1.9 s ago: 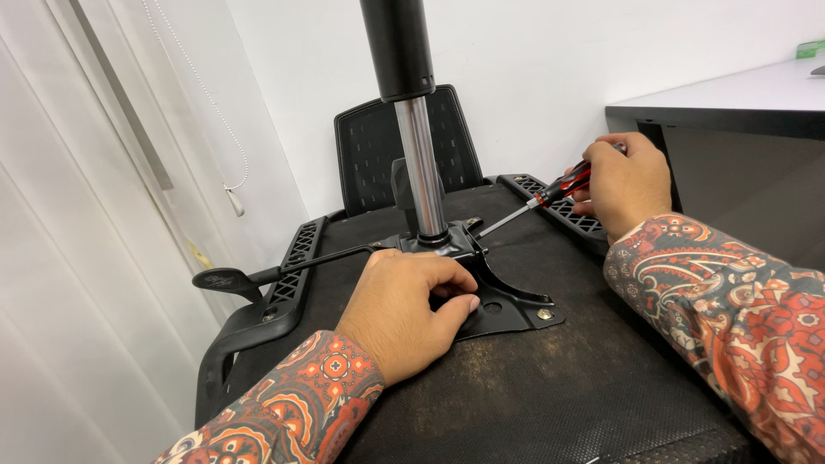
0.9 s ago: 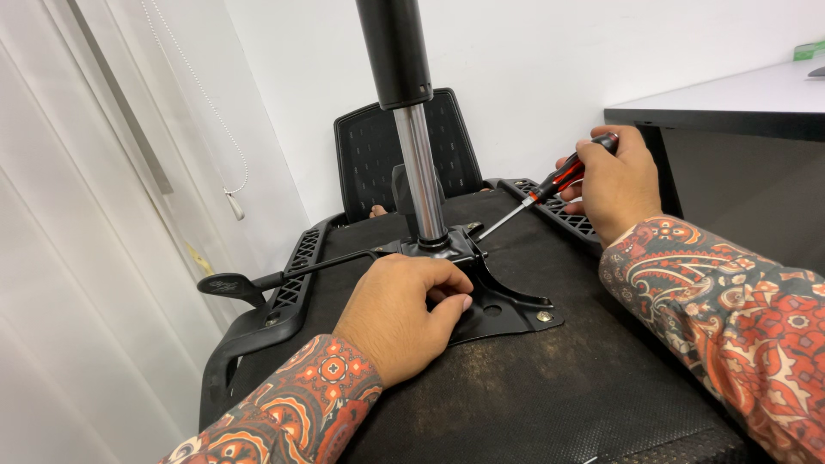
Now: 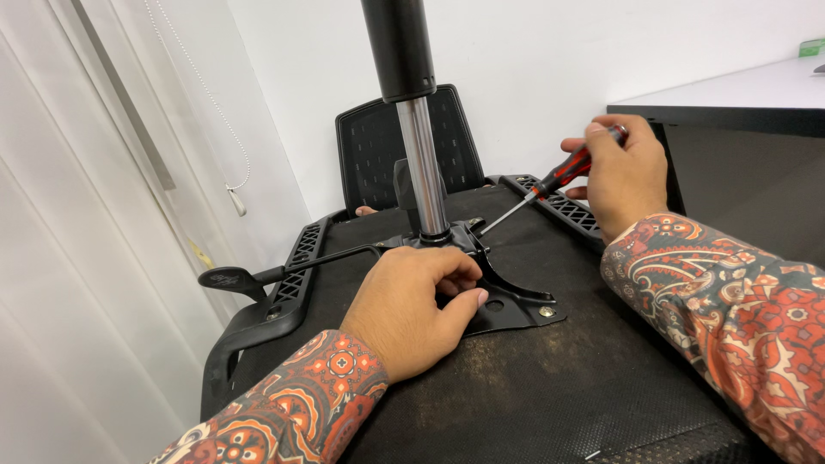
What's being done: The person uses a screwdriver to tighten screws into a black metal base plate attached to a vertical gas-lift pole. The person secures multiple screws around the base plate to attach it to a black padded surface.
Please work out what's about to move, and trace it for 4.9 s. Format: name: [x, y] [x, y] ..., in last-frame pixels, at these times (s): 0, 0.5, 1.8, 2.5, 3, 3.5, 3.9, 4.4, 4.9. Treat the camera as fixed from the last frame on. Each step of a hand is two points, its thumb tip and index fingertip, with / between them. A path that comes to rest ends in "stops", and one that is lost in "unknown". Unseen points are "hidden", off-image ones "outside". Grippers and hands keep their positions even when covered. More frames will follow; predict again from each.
left hand: [482, 294]/[475, 283] [490, 285]/[484, 250] [488, 300]/[482, 267] [490, 301]/[483, 277] [488, 301]/[481, 287] [488, 302]/[479, 291] stops
right hand: [595, 118]/[589, 119] [565, 130]/[587, 129] [559, 132]/[595, 144] [567, 140]/[588, 141] [569, 148]/[589, 154] [566, 138]/[590, 150] [568, 139]/[585, 131] [563, 142]/[588, 149] [576, 132]/[599, 115]

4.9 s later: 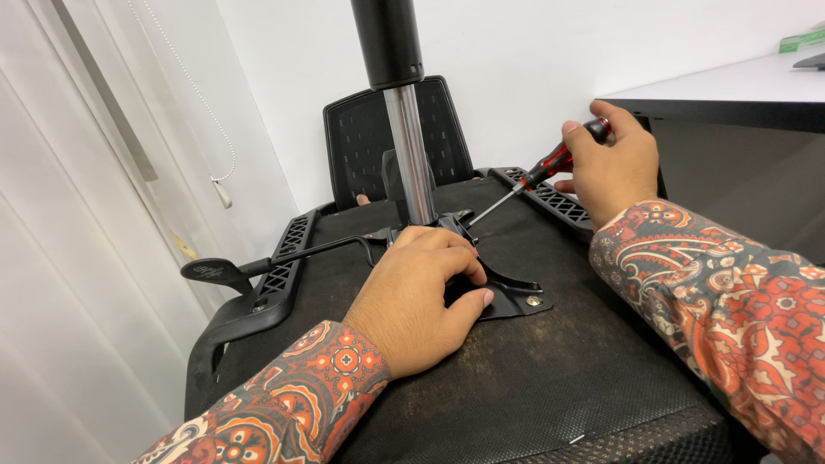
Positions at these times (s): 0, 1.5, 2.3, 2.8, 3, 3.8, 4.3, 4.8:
red and black screwdriver: [535, 175] [535, 174] [545, 160] [473, 191] [472, 174] [452, 233] [419, 198] [409, 197]
left hand: [484, 299]/[475, 291] [483, 297]/[474, 292] [461, 269]/[452, 256] [448, 246]/[451, 233] [446, 247]/[447, 234] [441, 259]/[438, 252] [427, 249]/[422, 222] [432, 216]/[418, 178]
right hand: [570, 126]/[592, 109] [584, 108]/[578, 106] [602, 65]/[582, 103] [467, 135]/[478, 146] [442, 157]/[463, 149] [405, 228]/[437, 221] [380, 234]/[435, 171] [393, 227]/[428, 195]

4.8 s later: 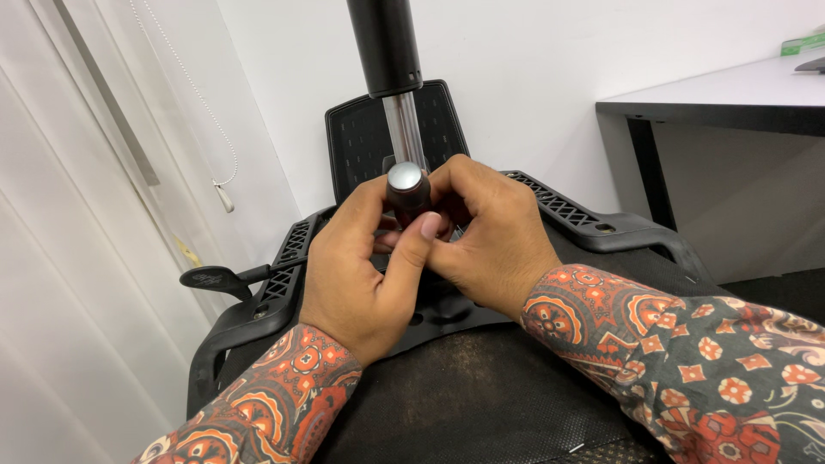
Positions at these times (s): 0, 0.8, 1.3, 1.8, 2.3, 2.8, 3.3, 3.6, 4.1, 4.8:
red and black screwdriver: [409, 202] [390, 209] [388, 208] [382, 204] [412, 192] [403, 203] [401, 227] [423, 230] [412, 230] [406, 220]
left hand: [431, 222]/[418, 184] [434, 216]/[413, 195] [428, 212]/[409, 189] [420, 208]/[398, 194] [429, 219]/[412, 180] [431, 223]/[404, 184] [440, 229]/[407, 170] [457, 239]/[437, 193] [457, 236]/[421, 193] [443, 225]/[414, 181]
right hand: [393, 232]/[428, 200] [409, 244]/[403, 198] [407, 250]/[402, 193] [404, 254]/[406, 177] [417, 248]/[414, 167] [413, 239]/[418, 227] [413, 260]/[424, 252] [407, 268]/[396, 246] [411, 261]/[412, 242] [413, 256]/[404, 232]

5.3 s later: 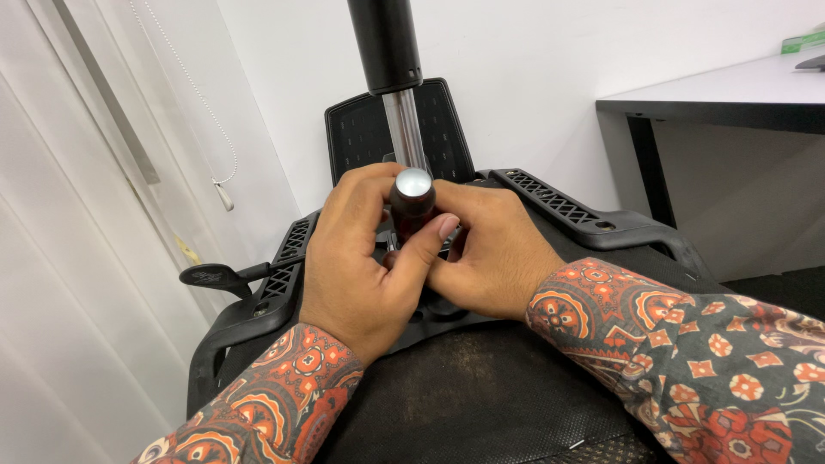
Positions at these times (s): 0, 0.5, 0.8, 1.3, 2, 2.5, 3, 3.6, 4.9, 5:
red and black screwdriver: [411, 213] [418, 218] [411, 227] [396, 208] [442, 204] [417, 225] [451, 196] [444, 221] [410, 223] [411, 222]
left hand: [449, 222]/[416, 179] [454, 226]/[412, 191] [455, 232]/[426, 168] [437, 221]/[414, 202] [441, 244]/[418, 217] [433, 243]/[416, 220] [435, 255]/[432, 230] [449, 260]/[426, 243] [425, 252]/[421, 236] [424, 252]/[418, 238]
right hand: [414, 249]/[407, 221] [400, 256]/[405, 215] [415, 253]/[408, 232] [410, 232]/[428, 183] [400, 210]/[421, 165] [426, 159]/[418, 183] [411, 145]/[418, 201] [394, 188]/[444, 194] [390, 255]/[406, 174] [389, 252]/[407, 172]

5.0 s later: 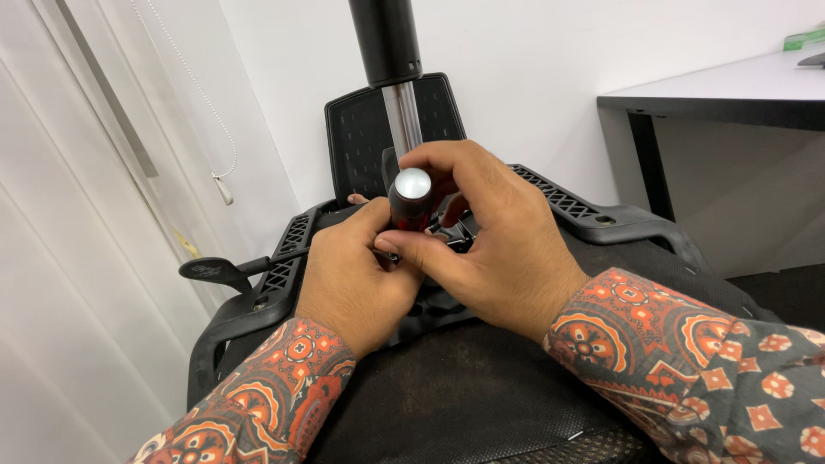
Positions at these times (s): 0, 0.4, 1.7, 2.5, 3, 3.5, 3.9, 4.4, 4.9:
red and black screwdriver: [410, 213] [425, 218] [470, 240] [432, 309] [448, 263] [427, 224] [484, 187] [515, 168] [466, 221]
left hand: [423, 244]/[418, 230] [425, 248]/[407, 226] [400, 275]/[387, 248] [397, 285]/[388, 254] [419, 279]/[429, 251] [413, 258]/[410, 236] [437, 288]/[396, 213] [460, 301]/[441, 239] [471, 254]/[461, 241]
right hand: [388, 242]/[407, 163] [391, 245]/[414, 163] [432, 219]/[451, 219] [382, 308]/[404, 304] [393, 261]/[408, 262] [375, 252]/[423, 202] [437, 192]/[465, 169] [483, 140]/[515, 138] [448, 230]/[449, 201]

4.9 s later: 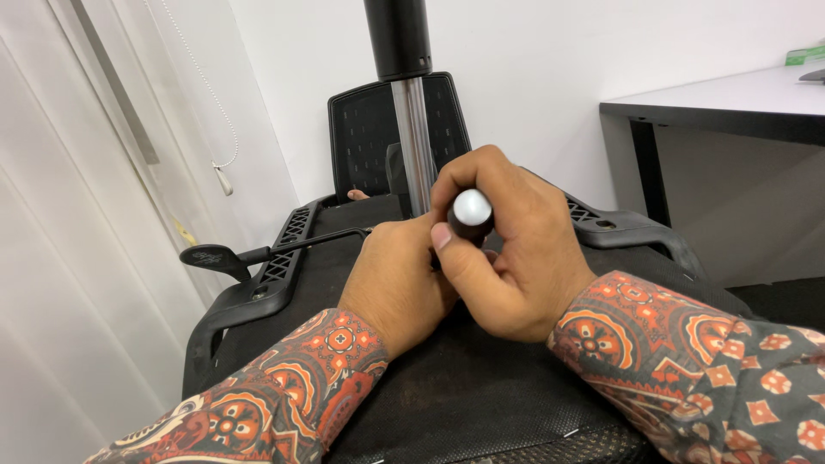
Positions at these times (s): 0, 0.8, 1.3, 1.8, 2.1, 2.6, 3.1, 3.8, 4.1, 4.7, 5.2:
red and black screwdriver: [468, 224] [426, 150] [502, 183] [476, 180] [488, 178] [479, 173] [478, 182] [472, 184] [467, 184] [465, 192] [479, 146]
left hand: [471, 257]/[461, 244] [463, 252]/[460, 246] [458, 250]/[469, 245] [475, 254]/[481, 248] [479, 262]/[469, 259] [476, 255]/[478, 258] [479, 258]/[479, 258] [482, 258]/[485, 268] [485, 258]/[484, 270] [487, 251]/[485, 261] [477, 253]/[483, 252]
right hand: [450, 233]/[451, 203] [377, 144]/[400, 147] [530, 29]/[504, 92] [476, 48]/[462, 100] [482, 82]/[467, 129] [482, 84]/[472, 102] [501, 50]/[471, 104] [479, 57]/[449, 109] [490, 58]/[457, 106] [450, 34]/[436, 114] [429, 115]/[457, 153]

